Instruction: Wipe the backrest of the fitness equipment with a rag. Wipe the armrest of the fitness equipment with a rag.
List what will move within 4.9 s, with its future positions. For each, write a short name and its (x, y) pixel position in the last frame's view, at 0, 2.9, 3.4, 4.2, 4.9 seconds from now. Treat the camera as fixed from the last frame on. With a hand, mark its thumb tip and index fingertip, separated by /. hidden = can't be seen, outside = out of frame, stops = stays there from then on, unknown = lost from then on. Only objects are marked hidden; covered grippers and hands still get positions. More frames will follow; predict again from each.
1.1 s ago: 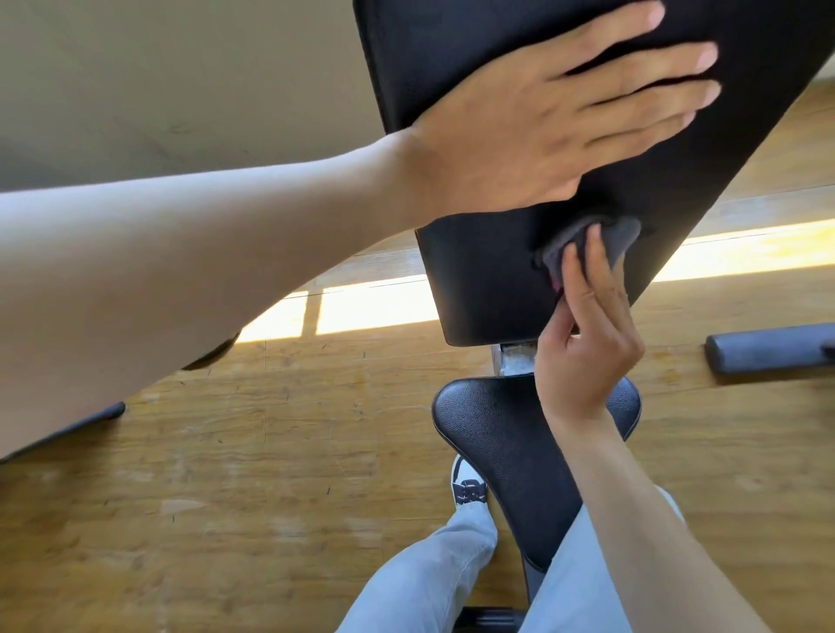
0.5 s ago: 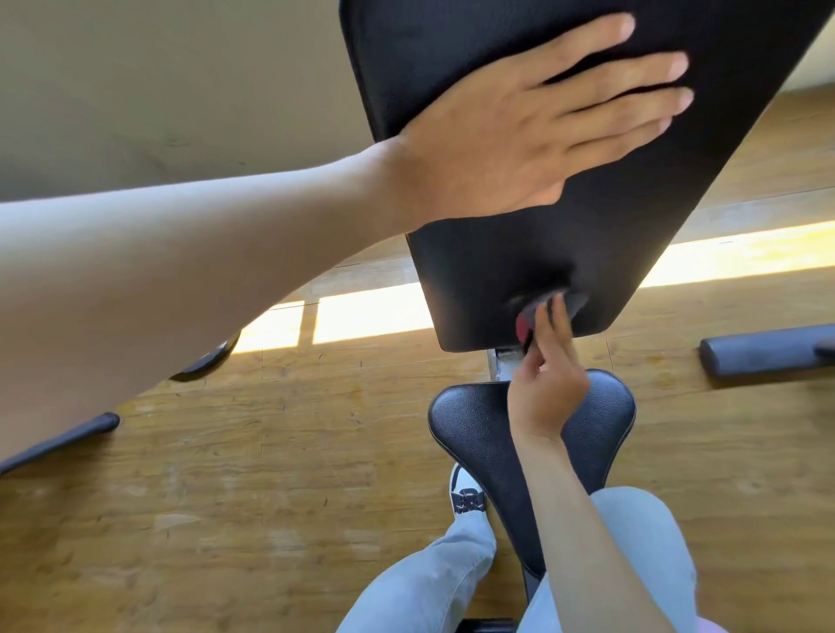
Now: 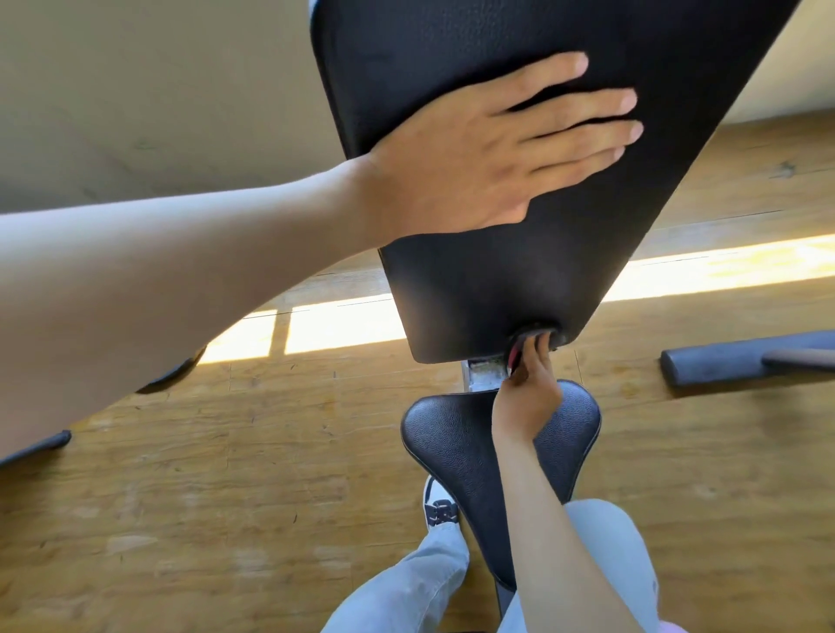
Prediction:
gray rag with pink patch: (534, 343) (503, 332) (529, 292) outside hidden
right hand: (522, 376)/(525, 337) (490, 365)/(492, 334) (529, 330)/(520, 290) outside unknown

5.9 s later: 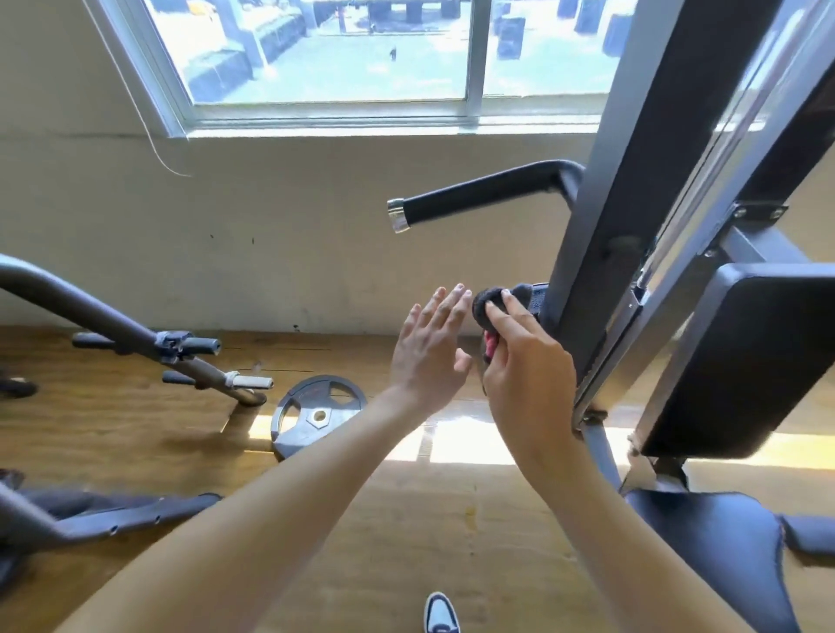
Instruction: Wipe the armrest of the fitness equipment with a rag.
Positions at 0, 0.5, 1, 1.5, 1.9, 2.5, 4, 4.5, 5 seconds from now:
gray rag with pink patch: (497, 309) (514, 280) (548, 269) (578, 274) (579, 237) (525, 267) (534, 292) (615, 273) (603, 284)
left hand: (461, 350)/(465, 291) (454, 302)/(472, 261) (467, 286)/(497, 254) (542, 269)/(595, 247) (557, 301)/(606, 278) (518, 262)/(554, 280) (535, 293)/(537, 290) (617, 265)/(625, 278) (604, 278)/(606, 290)
right hand: (491, 342)/(499, 305) (523, 298)/(522, 272) (529, 286)/(548, 272) (561, 278)/(589, 268) (560, 243)/(572, 229) (526, 251)/(533, 271) (511, 302)/(519, 303) (542, 298)/(558, 298) (525, 303)/(536, 309)

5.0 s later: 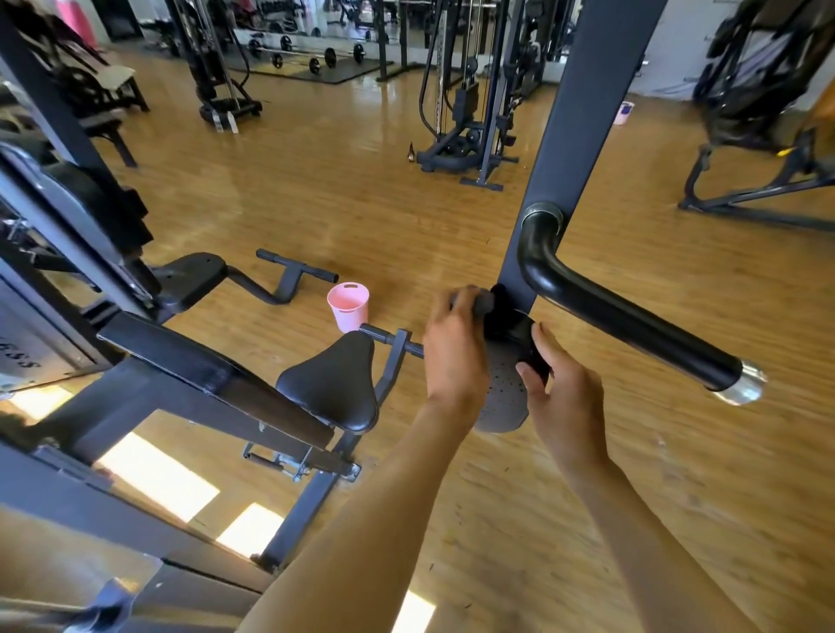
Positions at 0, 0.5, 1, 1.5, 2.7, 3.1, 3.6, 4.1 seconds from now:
gray rag with pink patch: (478, 304) (516, 327) (510, 327) (496, 331) (461, 339) (462, 330) (487, 324) (450, 359)
left hand: (474, 306)/(483, 297) (511, 345)/(525, 323) (504, 341)/(517, 319) (477, 351)/(493, 321) (450, 350)/(459, 346) (454, 339)/(464, 344) (479, 338)/(491, 316) (449, 362)/(456, 376)
right hand: (522, 369)/(540, 325) (545, 369)/(559, 327) (570, 348)/(555, 284) (543, 304)/(499, 237) (539, 334)/(499, 271) (539, 335)/(499, 271) (550, 336)/(512, 273) (545, 333)/(509, 276)

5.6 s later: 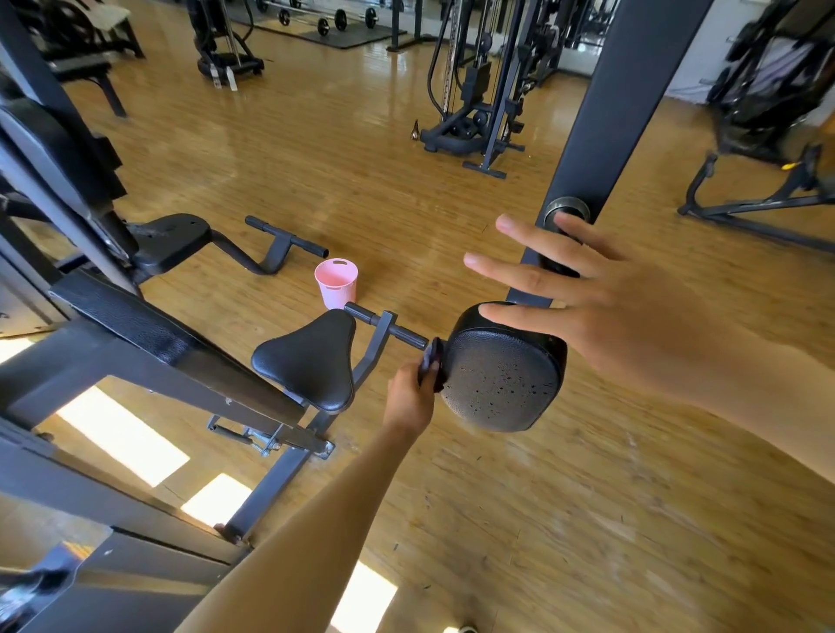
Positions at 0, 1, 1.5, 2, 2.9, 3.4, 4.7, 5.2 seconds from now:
gray rag with pink patch: (432, 360) (466, 307) (507, 333) (433, 314) (434, 389) (413, 371) (486, 367) (454, 379)
left hand: (431, 364)/(435, 378) (454, 319)/(463, 294) (536, 373)/(551, 365) (420, 340)/(427, 304) (428, 422)/(434, 381) (418, 405)/(409, 360) (464, 396)/(486, 357) (447, 405)/(443, 363)
right hand: (517, 316)/(477, 268) (504, 288)/(480, 283) (502, 296)/(492, 295) (453, 286)/(454, 291) (475, 323)/(480, 304) (456, 326)/(462, 303) (447, 318)/(456, 295) (465, 321)/(460, 287)

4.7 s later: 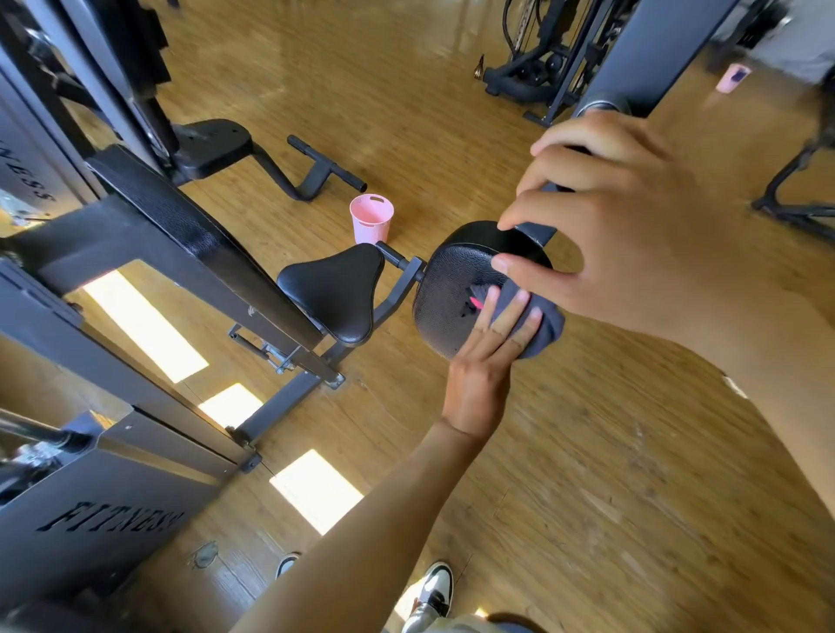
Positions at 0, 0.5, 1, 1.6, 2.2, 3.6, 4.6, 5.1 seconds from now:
gray rag with pink patch: (522, 317) (485, 324) (529, 331) (547, 330) (513, 250) (609, 299) (594, 364) (582, 381)
left hand: (491, 344)/(525, 305) (471, 350)/(476, 305) (503, 358)/(516, 313) (518, 344)/(539, 310) (490, 282)/(511, 246) (553, 339)/(572, 265) (526, 352)/(571, 286) (540, 365)/(579, 291)
right hand: (503, 242)/(515, 220) (522, 250)/(521, 212) (542, 278)/(524, 204) (528, 269)/(528, 226) (551, 251)/(538, 209) (616, 325)/(608, 269) (597, 388)/(629, 352) (574, 407)/(602, 371)

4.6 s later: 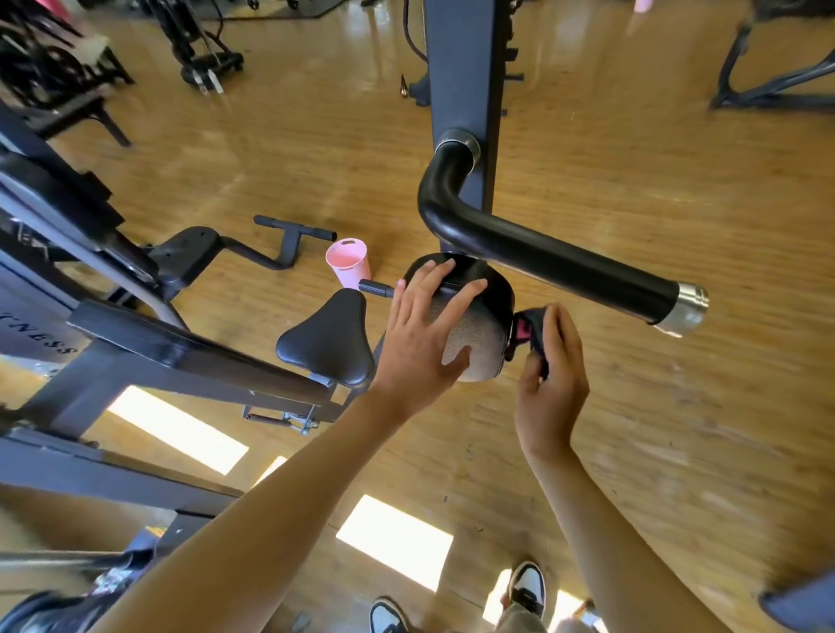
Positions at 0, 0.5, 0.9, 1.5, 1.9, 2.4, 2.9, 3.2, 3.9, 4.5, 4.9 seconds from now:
gray rag with pink patch: (530, 334) (535, 351) (514, 394) (516, 347) (612, 383) (770, 377) (785, 306) (712, 226) (547, 141) (412, 124) (324, 124)
left hand: (465, 346)/(473, 278) (482, 353)/(482, 279) (484, 356)/(485, 279) (463, 353)/(477, 284) (553, 412)/(565, 372) (727, 386)/(706, 353) (713, 327)/(700, 306) (674, 233)/(667, 221) (536, 152)/(523, 150) (405, 141)/(396, 144) (321, 143)/(308, 147)
right hand: (542, 355)/(554, 313) (537, 377)/(548, 336) (525, 408)/(532, 375) (521, 364)/(527, 327) (624, 390)/(623, 359) (793, 380)/(772, 363) (808, 303)/(791, 304) (726, 221)/(716, 223) (553, 136)/(551, 142) (412, 119)/(410, 125) (323, 120)/(321, 124)

